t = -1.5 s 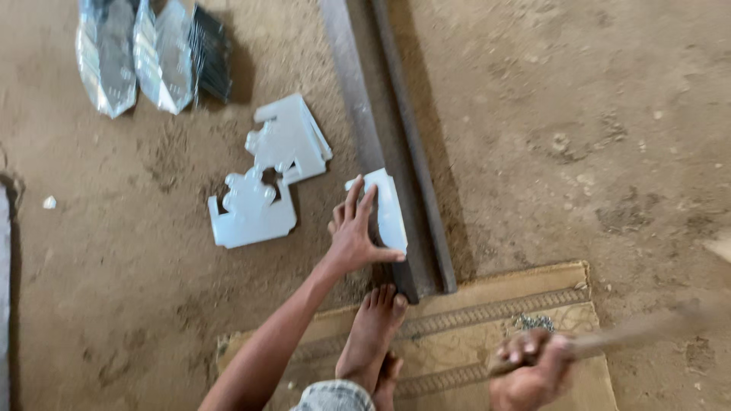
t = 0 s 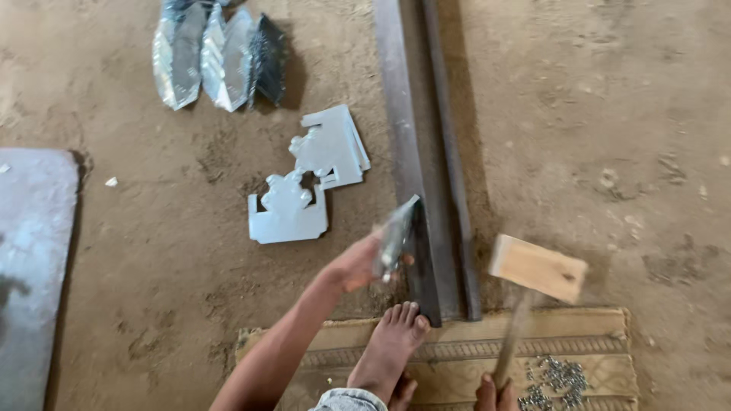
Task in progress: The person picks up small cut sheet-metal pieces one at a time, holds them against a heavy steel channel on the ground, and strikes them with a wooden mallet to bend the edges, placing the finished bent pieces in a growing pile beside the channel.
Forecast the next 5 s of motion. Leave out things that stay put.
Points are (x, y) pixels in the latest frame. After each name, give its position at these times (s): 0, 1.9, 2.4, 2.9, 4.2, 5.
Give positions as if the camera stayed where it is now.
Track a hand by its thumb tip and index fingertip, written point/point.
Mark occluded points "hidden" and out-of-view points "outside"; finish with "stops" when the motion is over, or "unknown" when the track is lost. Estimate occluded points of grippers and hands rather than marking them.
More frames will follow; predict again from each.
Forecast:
wooden mallet: (532, 280) hidden hidden hidden (513, 214) outside
cut sheet-metal piece: (394, 237) (323, 149) stops
cut sheet-metal piece: hidden (320, 250) (433, 241) (436, 211) stops
left hand: (372, 230)/(400, 218) (314, 242)/(315, 222) (409, 226)/(413, 216) (414, 205)/(415, 199) (412, 212)/(411, 198) (415, 213)/(414, 199)

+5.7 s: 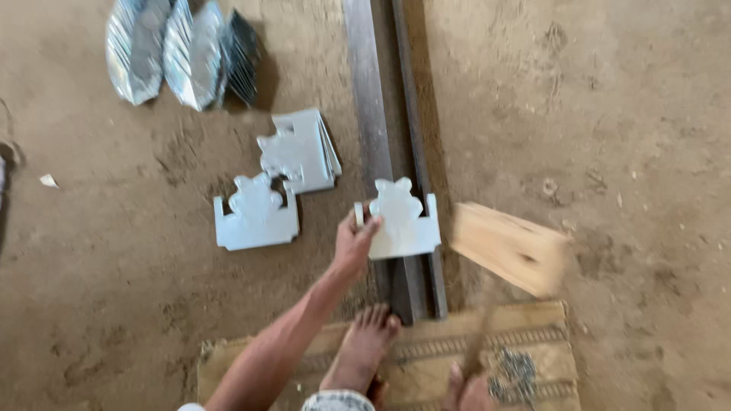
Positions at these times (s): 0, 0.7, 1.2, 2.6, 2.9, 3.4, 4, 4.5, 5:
wooden mallet: (504, 263) (484, 224) (497, 244) (479, 280) stops
cut sheet-metal piece: (397, 221) (397, 223) (395, 224) (361, 274) (361, 275) (359, 274) (359, 271) (358, 274) (379, 247)
cut sheet-metal piece: hidden hidden hidden (351, 274) (352, 275) (349, 274) (349, 274) (311, 271) (311, 271)
left hand: (379, 217)/(377, 202) (379, 220)/(376, 205) (378, 220)/(375, 206) (360, 305)/(356, 254) (362, 305)/(356, 254) (363, 307)/(350, 254) (357, 302)/(348, 257) (337, 283)/(363, 262) (348, 253)/(343, 234)
right hand: (458, 360)/(461, 368) (472, 354)/(480, 352) (458, 351)/(465, 351) (363, 291)/(368, 279) (362, 292)/(367, 278) (365, 287)/(367, 275) (367, 262)/(366, 256) (381, 269)/(371, 265) (427, 295)/(420, 282)

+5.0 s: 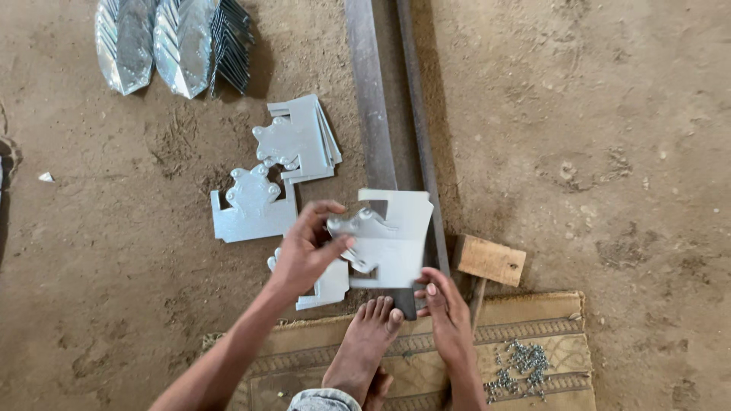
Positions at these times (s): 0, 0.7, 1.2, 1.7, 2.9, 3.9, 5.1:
wooden mallet: (489, 271) (489, 271) (491, 270) (497, 260) (594, 381) (519, 258) (450, 212)
left hand: (350, 244)/(344, 225) (386, 270)/(356, 205) (398, 289)/(386, 211) (398, 287)/(389, 210) (392, 288)/(386, 211) (390, 287)/(382, 211) (393, 281)/(379, 210)
right hand: (434, 286)/(427, 272) (411, 259)/(412, 258) (470, 345)/(493, 346) (491, 364)/(483, 369) (484, 373)/(484, 373) (481, 370)/(478, 376) (466, 319)/(468, 323)

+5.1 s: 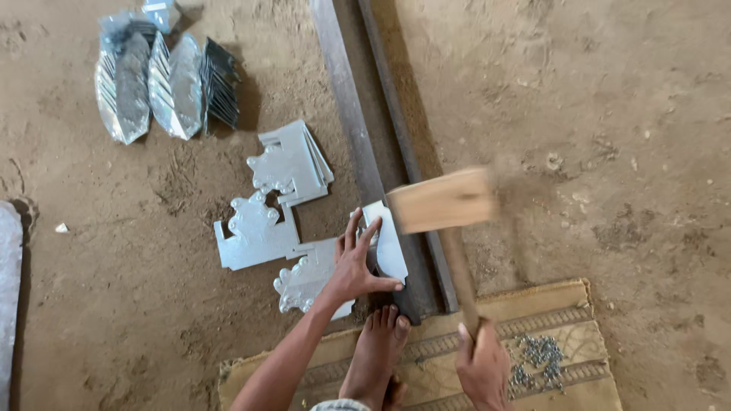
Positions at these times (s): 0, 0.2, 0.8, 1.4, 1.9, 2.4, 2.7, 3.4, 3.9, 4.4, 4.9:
wooden mallet: (445, 215) (694, 342) (465, 256) (552, 259) (661, 262) (492, 203) (639, 353) (664, 268) (661, 404) outside (651, 353)
right hand: (475, 318)/(478, 322) (530, 338)/(514, 344) (476, 358)/(485, 367) (534, 399)/(538, 397) (528, 380)/(526, 382) (480, 337)/(486, 336) (476, 365)/(487, 356) (507, 377)/(514, 375) (496, 337)/(502, 338) (559, 379)/(564, 373) (496, 354)/(499, 357)

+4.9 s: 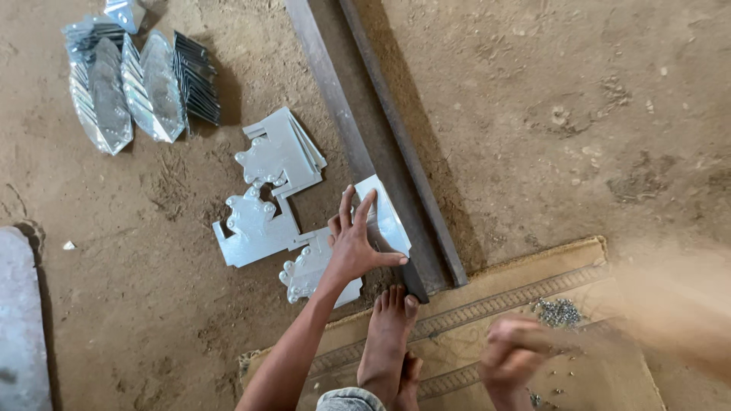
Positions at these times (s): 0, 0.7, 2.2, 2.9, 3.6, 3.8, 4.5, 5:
wooden mallet: (674, 308) (705, 279) (507, 240) stops
cut sheet-metal piece: (382, 217) (382, 217) (319, 248) (270, 156) (279, 156) stops
cut sheet-metal piece: (319, 268) (319, 268) (319, 268) (319, 268) (328, 266) (337, 254) (365, 239) (358, 233)
left hand: (405, 267)/(373, 196) (402, 260)/(368, 191) (266, 253)/(313, 254) (255, 172)/(238, 156) (309, 272)/(304, 264) (315, 275)/(314, 266) (381, 264)/(333, 210) (410, 272)/(380, 209)
right hand: (511, 323)/(514, 325) (565, 348)/(557, 354) (494, 344)/(498, 346) (489, 337)/(496, 339) (494, 332)/(505, 332) (509, 318)/(509, 303) (420, 236)/(422, 226) (405, 232)/(412, 234)

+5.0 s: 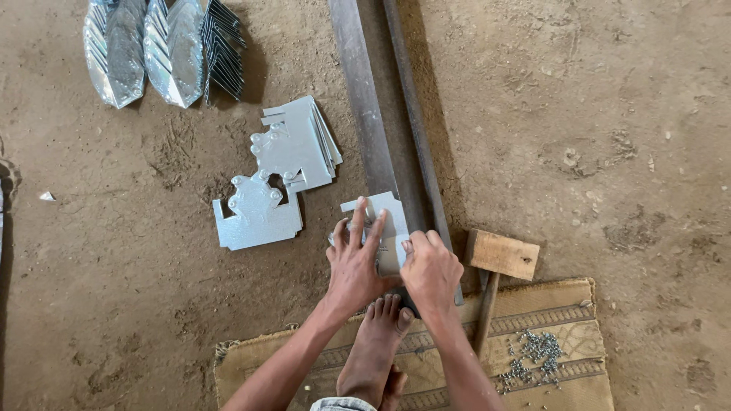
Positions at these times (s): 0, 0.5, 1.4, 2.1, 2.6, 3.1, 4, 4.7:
wooden mallet: (499, 266) (498, 265) (533, 192) outside (455, 262) (608, 234) (647, 206) (447, 254)
right hand: (405, 243)/(411, 246) (474, 335)/(495, 329) (498, 327)/(500, 332) (502, 389)/(497, 378) (499, 371)/(496, 365) (514, 351)/(502, 355) (517, 310)/(508, 322) (471, 357)/(476, 358)

